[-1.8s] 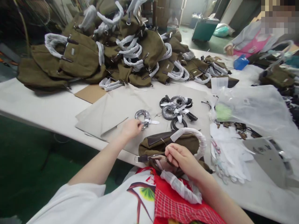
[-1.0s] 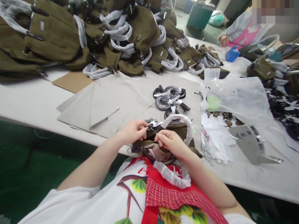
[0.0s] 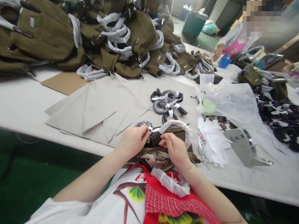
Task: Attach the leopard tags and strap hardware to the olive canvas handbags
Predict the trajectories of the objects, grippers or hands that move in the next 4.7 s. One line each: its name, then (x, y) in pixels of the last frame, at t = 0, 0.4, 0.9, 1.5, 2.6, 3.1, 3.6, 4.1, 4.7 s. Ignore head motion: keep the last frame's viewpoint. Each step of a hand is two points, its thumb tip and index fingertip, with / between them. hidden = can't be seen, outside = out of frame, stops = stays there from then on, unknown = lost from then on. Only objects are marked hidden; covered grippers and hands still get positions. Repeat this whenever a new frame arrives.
coiled strap in clear wrap: (145, 127) (144, 128) (144, 133) (144, 133) (144, 133) (144, 133) (144, 133) (144, 133) (143, 129)
left hand: (148, 133)/(146, 134) (149, 135)/(148, 134) (156, 139)/(154, 130) (157, 149)/(159, 153) (157, 148)/(156, 153) (158, 148)/(158, 152) (159, 147)/(158, 150) (153, 135)/(156, 131) (139, 128)/(138, 124)
right hand: (167, 136)/(162, 138) (164, 163)/(157, 159) (162, 152)/(159, 154) (166, 150)/(161, 149) (164, 153)/(161, 156) (163, 148)/(163, 153) (164, 145)/(161, 150) (167, 145)/(164, 144) (182, 172)/(182, 150)

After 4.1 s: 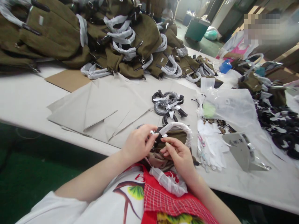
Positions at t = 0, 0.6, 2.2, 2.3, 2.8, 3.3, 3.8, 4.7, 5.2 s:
olive canvas handbag: (166, 148) (163, 149) hidden hidden hidden (165, 137) (184, 159) stops
coiled strap in clear wrap: (143, 128) (143, 129) hidden hidden (138, 113) stops
leopard tag with metal ring: hidden hidden hidden hidden hidden (226, 120) (202, 157) (190, 152) (194, 158)
left hand: (154, 134)/(156, 131) (140, 128)/(138, 123) unknown
right hand: (167, 145)/(164, 143) (180, 172)/(181, 150) (209, 125)/(208, 127) (212, 124)/(212, 124) (217, 115)/(219, 116) (232, 112)/(228, 114) (205, 145)/(201, 146) (185, 156)/(187, 146) (194, 148)/(190, 149)

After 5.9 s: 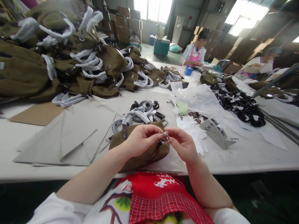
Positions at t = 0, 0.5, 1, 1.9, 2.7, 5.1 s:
leopard tag with metal ring: (162, 142) (163, 144) (161, 147) (153, 131) (151, 131) hidden
left hand: (165, 137)/(165, 139) (163, 136)/(161, 140) (156, 131)/(156, 137) (143, 123)/(141, 125) (145, 123)/(143, 126) (117, 81)/(112, 78)
right hand: (168, 138)/(165, 130) (165, 136)/(166, 139) (160, 133)/(159, 138) (149, 124)/(150, 127) (155, 123)/(153, 120) unknown

